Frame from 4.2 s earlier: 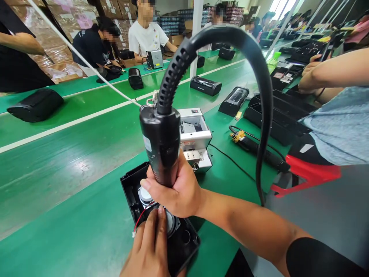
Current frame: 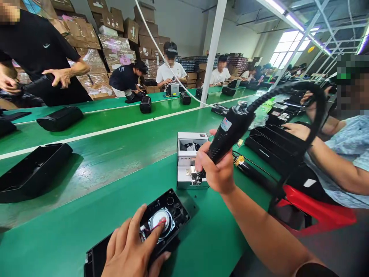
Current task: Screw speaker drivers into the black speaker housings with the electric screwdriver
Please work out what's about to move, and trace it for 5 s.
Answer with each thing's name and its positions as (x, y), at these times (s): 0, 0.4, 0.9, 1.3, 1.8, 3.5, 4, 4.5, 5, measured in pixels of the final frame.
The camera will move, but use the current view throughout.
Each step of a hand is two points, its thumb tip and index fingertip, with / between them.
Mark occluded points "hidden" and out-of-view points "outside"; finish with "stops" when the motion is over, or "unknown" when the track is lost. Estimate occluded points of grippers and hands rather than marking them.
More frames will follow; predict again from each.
black electric screwdriver: (227, 136) (252, 209) (231, 202) (230, 202) (228, 203) hidden (215, 192) (234, 145) (243, 165)
black speaker housing: (140, 239) (141, 249) (141, 251) (140, 251) (140, 251) (140, 255) (139, 248) (153, 231) (163, 242)
round silver speaker driver: (160, 223) (162, 224) (162, 225) (161, 224) (161, 224) (162, 225) (162, 223) (154, 213) (157, 215)
round silver speaker driver: hidden hidden hidden hidden hidden hidden hidden (161, 242) (164, 255)
left hand: (153, 243)/(161, 222) (154, 252)/(163, 213) (173, 252)/(168, 221) (165, 243)/(168, 219) (164, 242)/(167, 217) (169, 242)/(167, 216) (157, 253)/(165, 215) (167, 223)/(148, 207) (166, 246)/(154, 207)
right hand: (196, 155)/(209, 136) (222, 211)/(250, 167) (193, 213)/(209, 180) (192, 211)/(207, 180) (186, 218)/(201, 184) unknown

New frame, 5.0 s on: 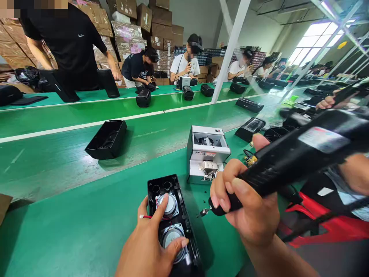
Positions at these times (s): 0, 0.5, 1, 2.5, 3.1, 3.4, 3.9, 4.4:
black electric screwdriver: (288, 160) (231, 180) (217, 168) (278, 138) (297, 136) (276, 144) (280, 153) (225, 161)
black speaker housing: (173, 231) (176, 233) (176, 235) hidden (178, 219) (177, 219) (179, 225) (178, 226)
round silver speaker driver: (167, 205) (169, 205) (168, 205) hidden (172, 198) stops
round silver speaker driver: (174, 243) (176, 242) (175, 242) hidden (178, 233) stops
right hand: (233, 179)/(253, 152) (187, 195)/(208, 162) (182, 188)/(198, 159) (231, 145)/(254, 124) (242, 148)/(266, 125) (222, 152)/(244, 129) (225, 170)/(241, 143) (192, 181)/(200, 182)

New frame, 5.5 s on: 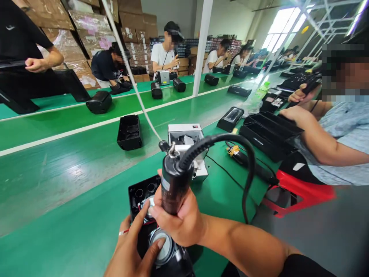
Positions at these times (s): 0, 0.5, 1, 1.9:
black electric screwdriver: (175, 181) (225, 128) (244, 253) (230, 264)
black speaker housing: hidden (153, 229) (157, 238) (158, 233)
right hand: (152, 212)/(164, 195) (186, 151)/(200, 139) (206, 261)/(231, 192) (179, 275)/(190, 238)

